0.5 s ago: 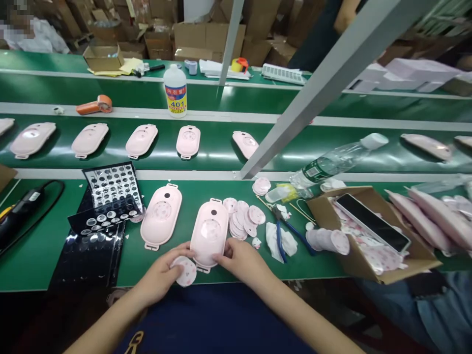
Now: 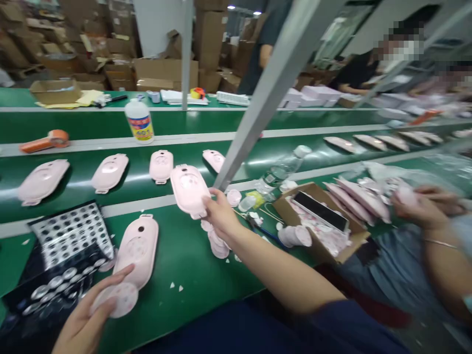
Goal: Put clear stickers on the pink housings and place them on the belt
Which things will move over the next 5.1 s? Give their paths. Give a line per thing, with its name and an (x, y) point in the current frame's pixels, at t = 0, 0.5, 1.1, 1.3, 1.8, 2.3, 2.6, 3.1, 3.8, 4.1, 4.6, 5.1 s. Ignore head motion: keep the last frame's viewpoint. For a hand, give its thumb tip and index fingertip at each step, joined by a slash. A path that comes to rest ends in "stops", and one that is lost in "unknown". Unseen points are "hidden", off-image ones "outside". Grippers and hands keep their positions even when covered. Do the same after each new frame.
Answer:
pink plastic housing: (137, 250) (137, 250) (159, 219) (153, 181) (183, 164) stops
pink plastic housing: (190, 190) (199, 156) (212, 160) stops
small stack of round stickers: (117, 299) (119, 300) (151, 269) (140, 263) (138, 273) (191, 276) (206, 296) (218, 297) (189, 298) (213, 307) (227, 298) (204, 305)
black dot sticker sheet: (66, 254) (66, 254) (66, 254) (66, 254) (66, 254) (66, 254) (66, 254) (44, 250) (64, 266) (57, 261) stops
single round pink sticker: (107, 264) (107, 264) (107, 264) (107, 264) (107, 264) (107, 264) (107, 264) (107, 264) (107, 264) (115, 251) (143, 266) hidden
left hand: (118, 284)/(128, 275) (114, 290)/(122, 278) (148, 271)/(153, 251) (135, 263)/(139, 247) (142, 270)/(139, 258) (203, 283)/(189, 258) (219, 311)/(206, 272) (15, 292)/(3, 271) (83, 327)/(79, 292) (140, 251)/(132, 241) (157, 265)/(152, 268) (199, 309)/(196, 287)
right hand: (202, 194)/(208, 193) (198, 163)/(202, 155) (162, 223)/(170, 213) (151, 184)/(157, 178) (167, 184)/(167, 173) (201, 289)/(191, 274) (212, 295)/(210, 293) (223, 299)/(221, 293) (189, 300)/(192, 290) (216, 311)/(216, 299) (234, 302)/(230, 292) (212, 298)/(198, 287)

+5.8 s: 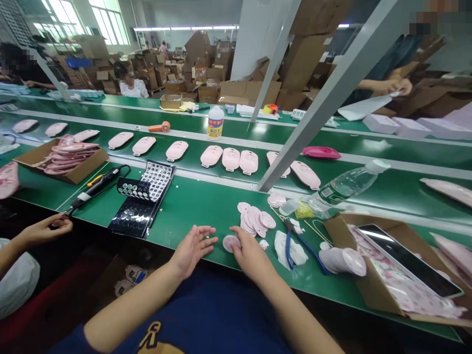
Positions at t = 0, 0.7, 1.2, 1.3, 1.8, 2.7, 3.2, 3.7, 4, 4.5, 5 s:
small stack of round stickers: (231, 243) (226, 225) (223, 215) stops
black dot sticker sheet: (150, 183) (150, 183) (150, 183) (150, 183) (150, 183) (150, 183) (150, 183) (141, 176) (172, 172) (182, 153) (140, 142)
pink plastic housing: (120, 140) (120, 140) (120, 140) (120, 140) (135, 131) (177, 179) (178, 199) stops
pink plastic housing: (211, 155) (211, 155) (211, 155) (211, 155) (216, 152) (207, 183) (204, 197) (205, 184) stops
pink plastic housing: (144, 145) (144, 145) (144, 145) (144, 145) (144, 145) (172, 170) hidden hidden hidden hidden hidden
left hand: (197, 223)/(210, 229) (193, 161)/(210, 179) (137, 137)/(134, 139) (137, 136)/(132, 138) (137, 128)/(135, 131) (174, 170)/(171, 178) (179, 196)/(172, 188) (132, 177)/(133, 169) (157, 148)/(174, 143) (169, 144)/(171, 143) (140, 156)/(141, 148)
right hand: (234, 242)/(226, 232) (222, 226)/(212, 226) (224, 158)/(235, 165) (221, 158)/(233, 165) (211, 152)/(215, 158) (204, 190)/(206, 194) (197, 204)/(203, 206) (208, 196)/(226, 189) (176, 155)/(185, 143) (193, 141)/(193, 134) (199, 182)/(194, 184)

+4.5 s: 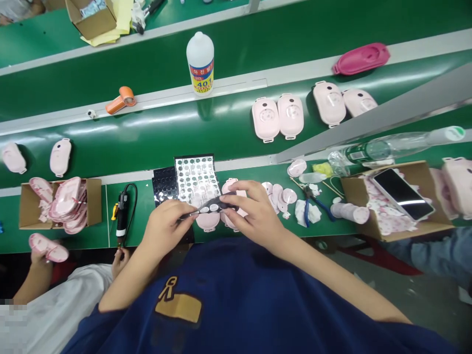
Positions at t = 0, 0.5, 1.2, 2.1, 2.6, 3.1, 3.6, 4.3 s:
black dot sticker sheet: (200, 187) (133, 173) (179, 203) (176, 202) (169, 205) (165, 218) stops
left hand: (196, 213)/(196, 209) (154, 203)/(147, 193) (201, 212)/(200, 202) (202, 215)/(205, 205) (206, 221)/(205, 205) (205, 222)/(202, 218) (205, 219)/(210, 210) (206, 219)/(211, 210)
right hand: (227, 209)/(221, 196) (225, 197)/(219, 197) (212, 211)/(202, 211) (218, 189)/(217, 191) (215, 190)/(215, 193) (206, 192)/(205, 195) (201, 194)/(204, 198) (201, 193)/(203, 197)

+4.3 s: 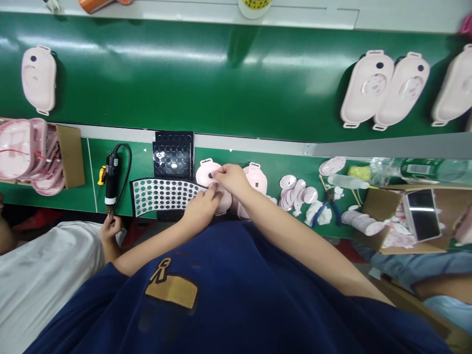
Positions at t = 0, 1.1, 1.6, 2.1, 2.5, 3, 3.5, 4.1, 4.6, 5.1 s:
black dot sticker sheet: (166, 197) (189, 205) (190, 220) (175, 198) (187, 201) (187, 201) (187, 201) (187, 201) (187, 201) (167, 202)
left hand: (214, 205)/(220, 194) (189, 209)/(180, 168) (203, 208)/(199, 185) (175, 199)/(175, 180) (220, 208)/(236, 196) (233, 208)/(248, 201) (233, 209)/(246, 200) (233, 207)/(246, 201) (220, 211)/(240, 201) (152, 196)/(154, 173)
right hand: (213, 174)/(215, 178) (202, 206)/(197, 191) (214, 196)/(205, 195) (269, 170)/(269, 169) (259, 186)/(265, 180) (259, 184)/(267, 180) (258, 185)/(268, 179) (257, 183)/(267, 176) (302, 187)/(301, 181) (313, 199)/(308, 192)

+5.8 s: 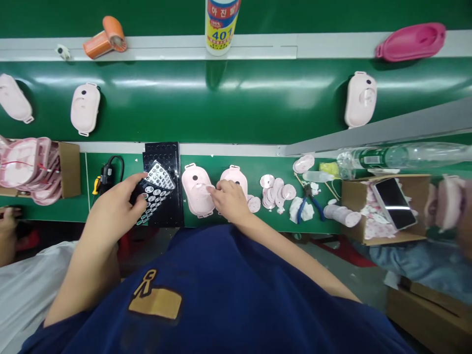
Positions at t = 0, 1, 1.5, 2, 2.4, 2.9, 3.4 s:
black dot sticker sheet: (153, 192) (159, 189) (155, 186) (152, 189) (159, 187) (161, 183) (155, 183)
left hand: (143, 193)/(145, 175) (149, 189)/(151, 168) (147, 184)/(147, 165) (146, 188)/(145, 167) (149, 189)/(149, 167) (152, 186)/(155, 166) (138, 182)/(134, 157)
right hand: (214, 193)/(206, 189) (203, 193)/(198, 189) (285, 197)/(284, 190) (284, 197)/(282, 192) (247, 203)/(241, 198) (242, 201)/(234, 198) (241, 200)/(234, 198)

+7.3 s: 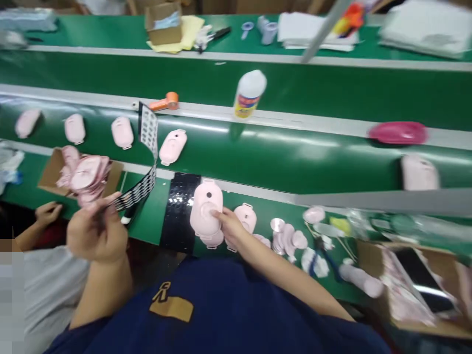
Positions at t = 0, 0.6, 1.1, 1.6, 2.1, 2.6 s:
black dot sticker sheet: (145, 169) (94, 194) (121, 181) (166, 180) (225, 210) (231, 209)
pink plastic housing: hidden (177, 219) (185, 203) stops
pink plastic housing: (206, 206) (177, 199) (163, 202) (167, 204) stops
left hand: (111, 207)/(89, 209) (89, 235)/(65, 236) (101, 236)/(78, 242) (146, 221)/(127, 224) (222, 225)/(216, 213) (225, 219)/(216, 209)
right hand: (209, 211)/(209, 210) (178, 211)/(180, 207) (160, 211)/(170, 195) (191, 200)/(190, 195) (236, 226)/(236, 212) (295, 244)/(291, 240)

